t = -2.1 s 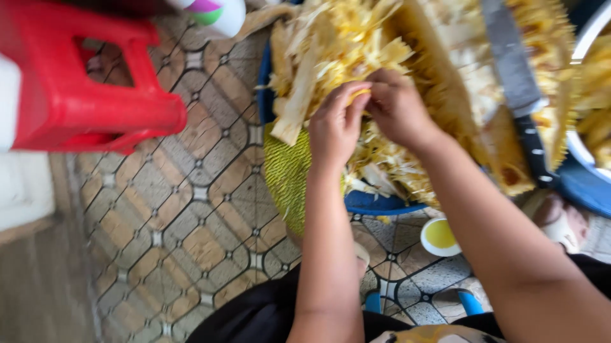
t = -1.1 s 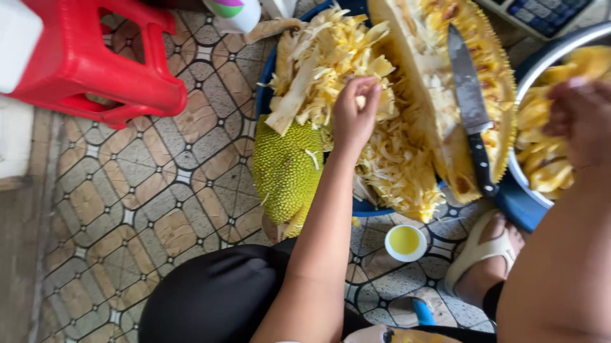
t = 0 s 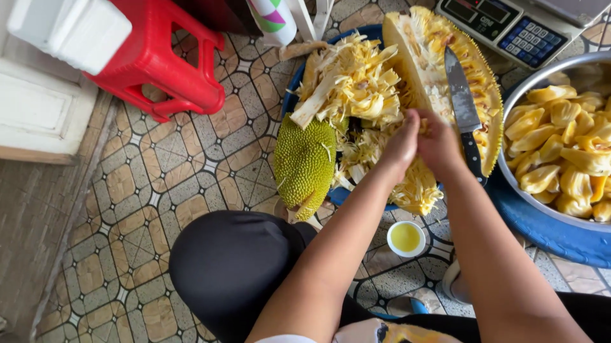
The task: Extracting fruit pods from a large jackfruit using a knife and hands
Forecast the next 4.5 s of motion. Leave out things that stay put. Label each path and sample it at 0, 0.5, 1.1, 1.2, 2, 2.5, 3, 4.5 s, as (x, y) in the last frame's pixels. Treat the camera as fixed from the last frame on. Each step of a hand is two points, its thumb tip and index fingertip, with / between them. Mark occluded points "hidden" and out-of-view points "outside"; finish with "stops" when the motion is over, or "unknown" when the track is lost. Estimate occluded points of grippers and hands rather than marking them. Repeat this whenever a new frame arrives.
jackfruit rind slab with stringy fibers: (346, 81) (358, 88) (348, 91) (343, 90) (351, 97) (348, 97) (348, 99) (365, 109)
left hand: (411, 110)/(420, 120) (348, 68)/(352, 69) (342, 87)/(339, 84) (335, 97)/(332, 92) (363, 99)/(364, 100) (361, 100)/(364, 101) (362, 105)/(365, 106) (367, 63)/(373, 51)
right hand: (413, 131)/(410, 109) (527, 73)/(539, 65) (360, 116)/(358, 106) (353, 118)/(349, 108) (370, 81)/(370, 73) (370, 78)/(378, 77) (374, 84)/(374, 79) (450, 98)/(447, 89)

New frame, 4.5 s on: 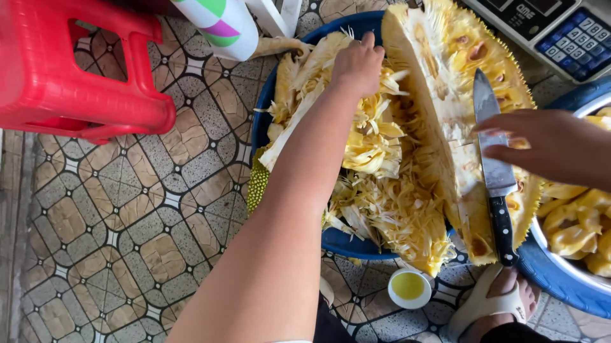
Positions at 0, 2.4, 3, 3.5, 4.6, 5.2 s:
black-handled kitchen knife: (496, 167) (501, 130) (445, 120) (441, 116) (421, 106) (402, 91)
jackfruit rind slab with stringy fibers: (358, 114) (301, 88) (294, 106) (291, 106) (291, 114) (301, 113)
left hand: (365, 78)/(373, 59) (362, 66)/(375, 54) (383, 56)/(376, 47) (382, 66)/(375, 65) (363, 75)/(367, 73) (372, 76)/(381, 71)
right hand: (486, 154)/(478, 131) (501, 188)/(519, 163) (449, 147)/(454, 142) (444, 143)/(459, 152) (442, 137)/(445, 121) (411, 104)/(429, 103)

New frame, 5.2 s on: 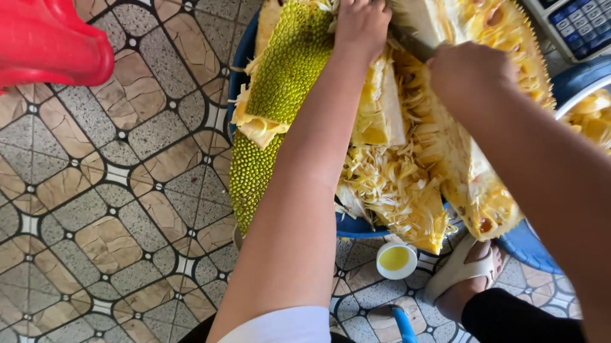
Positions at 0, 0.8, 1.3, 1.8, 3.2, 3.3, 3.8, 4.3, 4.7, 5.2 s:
black-handled kitchen knife: (420, 48) (422, 76) (434, 101) hidden (439, 142) (438, 144) (448, 184) (465, 231) (490, 231) (558, 222)
jackfruit rind slab with stringy fibers: (286, 67) (281, 68) (281, 57) (282, 69) (288, 57) (291, 59) (305, 70) stops
small jackfruit chunk: (380, 105) (380, 105) (380, 105) (378, 131) (374, 137) (377, 141) (370, 150) (366, 170) (366, 168) (355, 171)
left hand: (376, 27)/(386, 22) (365, 36)/(383, 24) (355, 52)/(370, 41) (388, 55)/(379, 41) (372, 121)/(368, 113) (369, 129)/(364, 120) (332, 155)/(336, 144) (338, 187)/(340, 151) (359, 182)/(349, 138) (356, 177)/(352, 146)
right hand: (435, 64)/(451, 64) (442, 113)/(444, 105) (439, 135)/(444, 126) (438, 147)/(436, 133) (437, 163)/(436, 167) (434, 166)/(433, 172) (427, 194)/(436, 197) (463, 229)/(465, 233) (462, 227)/(476, 225) (501, 217)/(520, 190)

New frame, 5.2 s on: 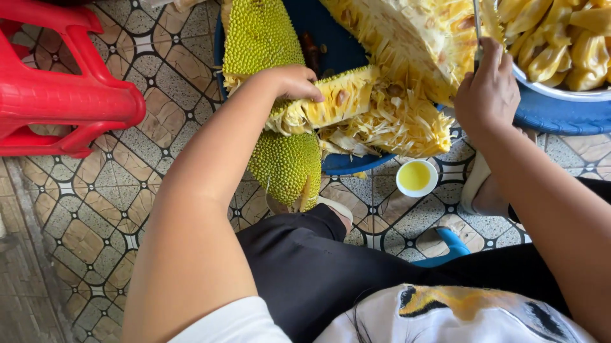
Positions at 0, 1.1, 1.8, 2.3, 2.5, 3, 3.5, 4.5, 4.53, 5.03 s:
black-handled kitchen knife: (477, 33) (463, 32) stops
small jackfruit chunk: (327, 100) (300, 96) (331, 99) (342, 99) (343, 102) (321, 95) (313, 81) (328, 85) (329, 86) (325, 82)
yellow jackfruit pod: hidden hidden (353, 81) (356, 86) (357, 87) (428, 87) (470, 46) (403, 59) (405, 61) hidden
left hand: (322, 100)/(316, 81) (293, 109)/(268, 90) (334, 102)/(343, 90) (352, 106)/(355, 97) (350, 111)/(353, 101) (311, 104)/(318, 94) (298, 86)/(298, 40) (329, 105)/(328, 103) (329, 105)/(326, 101) (331, 100)/(327, 89)
right hand: (475, 79)/(481, 43) (328, 115)/(320, 98) (356, 97)/(360, 73) (365, 99)/(366, 81) (373, 98)/(375, 88) (423, 84)/(417, 76) (467, 68)/(462, 34) (386, 65)/(410, 43) (392, 63)/(415, 40) outside

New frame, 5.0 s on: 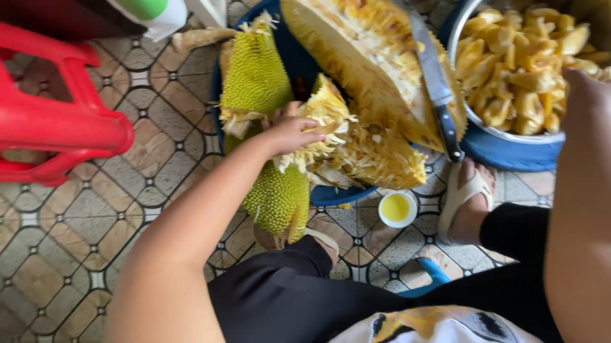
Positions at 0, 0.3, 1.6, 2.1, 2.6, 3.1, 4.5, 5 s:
small jackfruit chunk: (320, 122) (324, 122) (310, 134) (301, 141) (301, 135) (337, 124) (356, 157) (348, 153)
left hand: (326, 137)/(321, 128) (328, 137)/(322, 130) (293, 154)/(290, 142) (315, 118)/(288, 124) (306, 133)/(289, 132) (334, 130)/(328, 134) (371, 163)/(375, 163) (367, 157)/(371, 161)
right hand: (559, 69)/(582, 81) (410, 99)/(405, 83) (333, 150)/(335, 136) (316, 154)/(317, 143) (325, 151)/(326, 149) (334, 130)/(338, 133) (373, 173)/(384, 168) (375, 174)/(376, 165)

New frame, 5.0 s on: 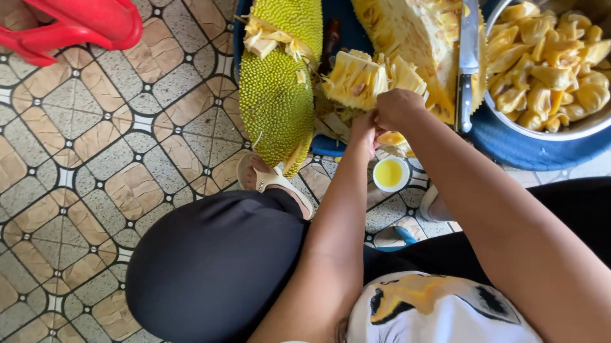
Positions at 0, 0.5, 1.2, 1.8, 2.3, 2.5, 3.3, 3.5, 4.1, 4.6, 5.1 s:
small jackfruit chunk: (370, 81) (372, 82) (378, 72) (453, 91) stops
yellow jackfruit pod: hidden (388, 113) (604, 65) (455, 59) (421, 63) (416, 59) (387, 50) (401, 45) (417, 53) (376, 51) (379, 77)
left hand: (378, 107)/(381, 115) (381, 98)/(382, 110) (382, 90)/(382, 101) (448, 64)/(450, 50) (435, 69)/(427, 77) (431, 67)/(419, 66) (383, 46)/(388, 27) (407, 55)/(405, 34) (432, 64)/(427, 55) (391, 59)/(385, 51) (399, 78)/(391, 76)
right hand: (384, 121)/(386, 115) (393, 128)/(398, 110) (593, 40)/(595, 44) (458, 54)/(452, 49) (432, 67)/(428, 54) (429, 60)/(421, 59) (403, 78)/(403, 42) (407, 54)/(410, 47) (431, 51)/(428, 62) (424, 55)/(445, 17) (414, 60)/(410, 55)

